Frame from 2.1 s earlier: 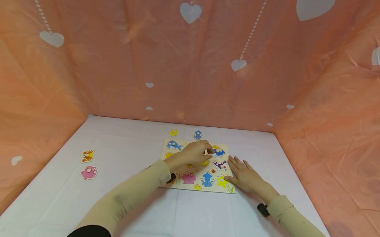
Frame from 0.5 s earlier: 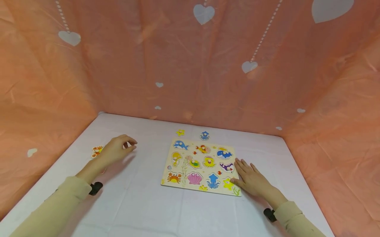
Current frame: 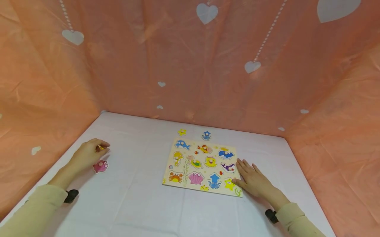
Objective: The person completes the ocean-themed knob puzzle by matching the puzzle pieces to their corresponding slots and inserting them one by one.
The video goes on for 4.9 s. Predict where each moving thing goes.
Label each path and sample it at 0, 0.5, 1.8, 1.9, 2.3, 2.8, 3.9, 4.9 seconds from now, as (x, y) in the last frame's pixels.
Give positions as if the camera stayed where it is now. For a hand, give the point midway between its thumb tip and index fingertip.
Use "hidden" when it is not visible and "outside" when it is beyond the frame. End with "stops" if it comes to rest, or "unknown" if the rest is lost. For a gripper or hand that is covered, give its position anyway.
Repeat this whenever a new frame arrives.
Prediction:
orange crab puzzle piece: (100, 149) (101, 150) (109, 149) (110, 148) (124, 148) (143, 151) (172, 166) (177, 176)
left hand: (107, 148) (95, 151) (105, 148) (107, 147) (120, 148) (138, 152) (167, 168) (172, 177)

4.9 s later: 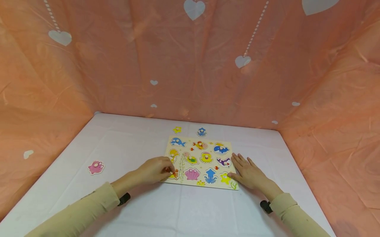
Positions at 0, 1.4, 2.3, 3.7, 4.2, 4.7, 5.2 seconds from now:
pink shell puzzle piece: (96, 168) (96, 168) hidden (96, 169) (99, 167) (109, 166) (123, 166)
left hand: (169, 175) (156, 162) (106, 160) (94, 166) (96, 165) (104, 164) (118, 165)

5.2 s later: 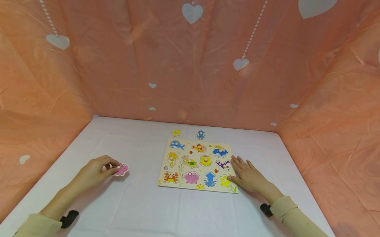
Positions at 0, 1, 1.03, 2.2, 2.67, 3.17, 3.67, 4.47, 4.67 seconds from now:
pink shell puzzle piece: (121, 170) (159, 174) (160, 174) (189, 175) (191, 177) stops
left hand: (117, 169) (154, 174) (156, 174) (184, 175) (188, 176) (190, 177) (190, 178) (189, 163) (189, 157)

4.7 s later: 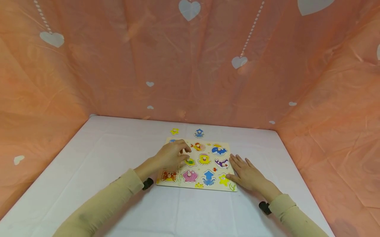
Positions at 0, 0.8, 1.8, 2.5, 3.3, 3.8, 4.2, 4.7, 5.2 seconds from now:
blue squid puzzle piece: (199, 133) (199, 133) (199, 133) (199, 134) (200, 134) (201, 133) (203, 135) (204, 142) (205, 153)
left hand: (188, 156) (191, 137) (197, 132) (199, 133) (199, 133) (201, 131) (202, 132) (202, 139) (204, 150)

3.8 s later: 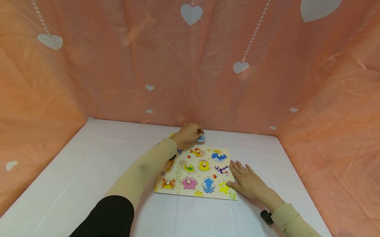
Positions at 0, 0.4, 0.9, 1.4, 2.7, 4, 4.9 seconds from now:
blue squid puzzle piece: (201, 138) (203, 139) (204, 147) (206, 158) (209, 187) stops
left hand: (201, 136) (202, 137) (202, 144) (204, 156) (210, 185) stops

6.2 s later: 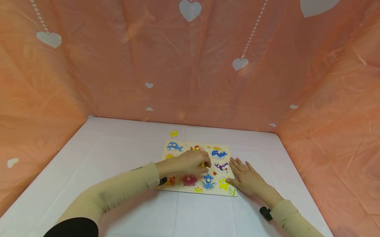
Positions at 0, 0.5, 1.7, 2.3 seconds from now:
left hand: (206, 171) (193, 147) (171, 132) (172, 134)

